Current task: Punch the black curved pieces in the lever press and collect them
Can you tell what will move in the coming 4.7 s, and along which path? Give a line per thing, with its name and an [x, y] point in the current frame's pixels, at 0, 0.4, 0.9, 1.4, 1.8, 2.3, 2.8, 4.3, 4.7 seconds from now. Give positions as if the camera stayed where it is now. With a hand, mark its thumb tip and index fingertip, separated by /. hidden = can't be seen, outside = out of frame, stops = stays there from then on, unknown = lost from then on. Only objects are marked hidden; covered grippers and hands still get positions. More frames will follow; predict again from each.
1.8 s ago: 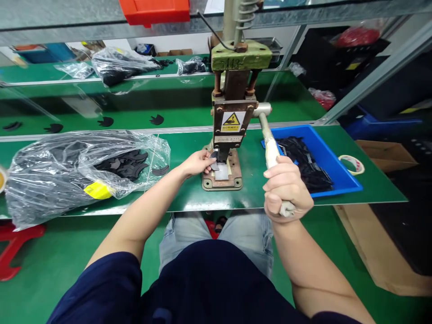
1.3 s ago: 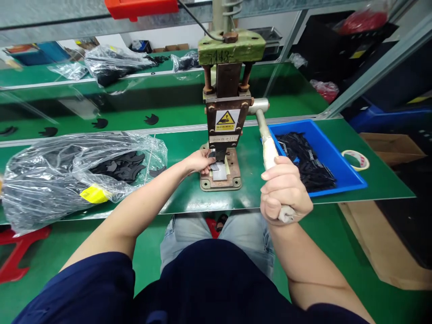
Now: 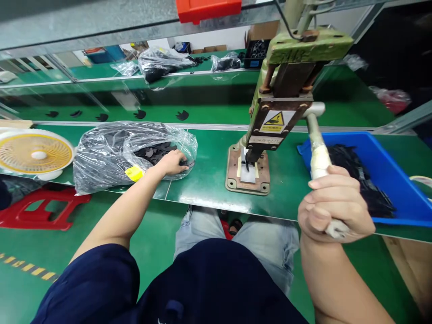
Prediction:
tape-wrapped press lever: [321, 162] [323, 164] [322, 165] [323, 165] [322, 163] outside outside stops
black curved piece: [248, 162] [248, 162] [248, 162] [248, 162] [248, 162] [245, 163] [233, 163] [227, 187] [214, 126]
black curved piece: [186, 164] [196, 153] [237, 161] [239, 161] [239, 161] [238, 163] [227, 163] [224, 188] [214, 126]
left hand: [187, 168]/[185, 162] [200, 160]/[193, 157] [244, 160]/[234, 161] [245, 163]/[235, 161] [246, 163]/[238, 163] [245, 162]/[240, 163] [237, 160]/[229, 164] [229, 179]/[222, 181] [216, 128]/[214, 130]
right hand: [311, 206]/[313, 211] [312, 207]/[313, 213] [312, 206]/[314, 213] [314, 208]/[312, 213] [315, 208]/[313, 213] outside [321, 156]/[333, 145] [239, 193]/[236, 183] [310, 197]/[311, 184]

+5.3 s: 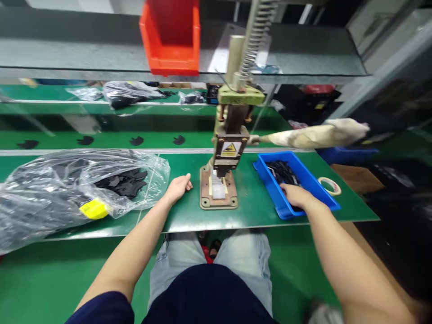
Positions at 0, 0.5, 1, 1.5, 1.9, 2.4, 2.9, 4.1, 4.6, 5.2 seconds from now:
tape-wrapped press lever: [314, 137] [314, 137] [314, 137] [314, 137] [314, 137] [302, 154] [262, 175] [261, 179] [263, 180] [260, 176]
thin black strip: hidden hidden [230, 199] [217, 210] [210, 195] [215, 179] stops
black curved piece: hidden hidden hidden hidden hidden hidden hidden [192, 184] [211, 182] [212, 178]
left hand: [191, 174]/[190, 186] [189, 184]/[190, 193] [225, 215]/[224, 200] [215, 214]/[217, 208] [208, 197]/[208, 196] [210, 185]/[215, 183] [208, 183]/[212, 182] [194, 180]/[189, 180] [217, 179]/[208, 179] [207, 185]/[207, 184]
right hand: [277, 183]/[279, 180] [289, 181]/[292, 180] [240, 199]/[235, 195] [222, 204]/[222, 210] [239, 190]/[238, 190] [319, 148]/[302, 148] [257, 212]/[263, 217] stops

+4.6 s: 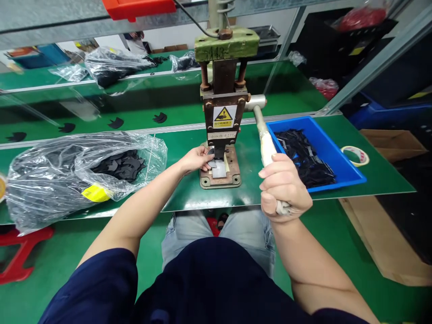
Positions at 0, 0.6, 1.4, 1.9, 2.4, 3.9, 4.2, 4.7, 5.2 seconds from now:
tape-wrapped press lever: [269, 151] [265, 147] [261, 149] [259, 151] [258, 150] [343, 69] stops
thin black strip: [216, 159] [216, 159] [216, 159] [216, 159] [216, 159] [206, 166] [212, 180] [207, 180] [212, 183]
black curved piece: [211, 159] [212, 155] [213, 157] [213, 157] [213, 157] [198, 168] [200, 182] stops
black curved piece: hidden hidden [135, 161] [200, 158] [205, 157] [189, 170] [194, 183] [193, 184] [199, 184]
left hand: [218, 156]/[209, 157] [207, 162]/[207, 162] [137, 161]/[136, 161] [208, 159]/[200, 158] [213, 155]/[204, 159] [202, 165]/[192, 170] [206, 178]/[196, 182] [203, 175]/[193, 175] [202, 175]/[194, 168]

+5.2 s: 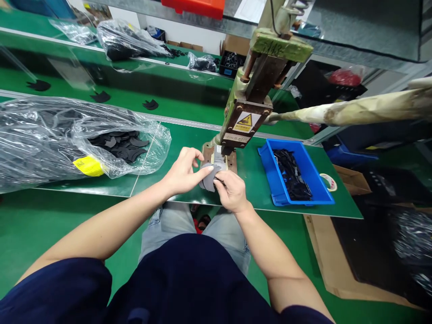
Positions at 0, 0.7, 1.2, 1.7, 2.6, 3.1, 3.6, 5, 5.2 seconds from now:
tape-wrapped press lever: [354, 112] [354, 112] [354, 112] [354, 112] [354, 112] [354, 112] [354, 112] [282, 160] [278, 158]
black curved piece: [211, 176] [213, 173] [195, 130] [192, 106] hidden hidden hidden hidden hidden
black curved piece: [210, 176] [212, 174] [195, 130] [176, 107] stops
thin black strip: hidden hidden hidden hidden [290, 180] [255, 180] [224, 186] [221, 159] [220, 156]
left hand: [210, 170]/[203, 162] [215, 172]/[205, 172] [194, 127]/[191, 131] [197, 141]/[193, 154] [192, 172]/[188, 178] [228, 181]/[227, 171] [215, 191]/[215, 186] [214, 160]/[220, 161] [208, 160]/[213, 158]
right hand: [216, 182]/[213, 179] [216, 181]/[214, 177] [244, 188]/[243, 179] unknown

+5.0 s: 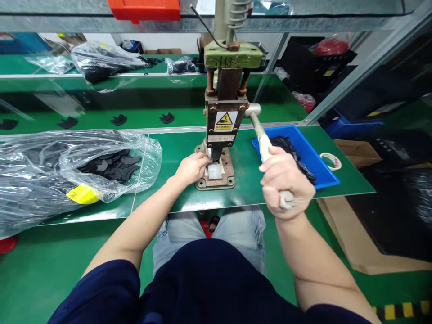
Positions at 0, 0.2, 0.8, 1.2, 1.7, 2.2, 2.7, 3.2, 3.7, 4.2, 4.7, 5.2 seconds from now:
black curved piece: hidden hidden [128, 157] [151, 151] [202, 160] [209, 161] [212, 161] [211, 160] stops
black curved piece: hidden hidden hidden hidden hidden hidden hidden hidden [130, 167] [165, 155] [203, 158] [203, 159]
left hand: [207, 163]/[213, 163] [200, 164]/[205, 161] [127, 162]/[133, 154] [148, 154]/[150, 150] [206, 160]/[200, 154] [215, 157]/[206, 158] [216, 158]/[209, 156] [213, 159]/[209, 160] [131, 172]/[127, 164] [169, 156]/[167, 160] [207, 160]/[202, 162] [211, 161]/[206, 160]
right hand: [264, 185]/[271, 193] [257, 188]/[262, 193] stops

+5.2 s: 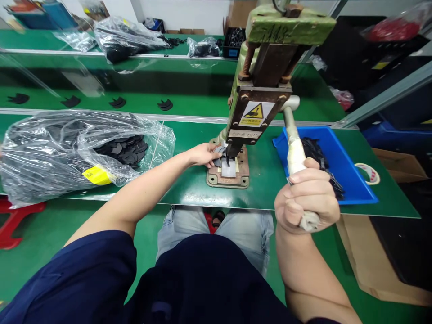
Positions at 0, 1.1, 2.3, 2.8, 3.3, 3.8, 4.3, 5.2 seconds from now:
tape-wrapped press lever: [297, 157] outside stops
thin black strip: [227, 159] [232, 180] [221, 180] hidden hidden hidden hidden hidden
black curved piece: [227, 157] [224, 182] [218, 189] [200, 112] [203, 108] stops
black curved piece: [219, 155] [213, 190] [214, 192] [200, 112] [203, 108] stops
thin black strip: hidden hidden hidden hidden hidden [305, 162] [276, 175] [236, 183]
left hand: [226, 157]/[221, 156] [230, 181]/[218, 181] [217, 180]/[205, 185] [200, 114]/[200, 121] [205, 138]/[202, 146] [207, 153]/[201, 154] [232, 174]/[230, 165] [232, 188]/[228, 180]
right hand: [288, 202]/[290, 206] [220, 185]/[224, 179] [222, 189]/[219, 184] [270, 197]/[270, 186] [305, 169]/[313, 163] [303, 167]/[307, 163] [286, 177]/[281, 171] [245, 192]/[245, 177]

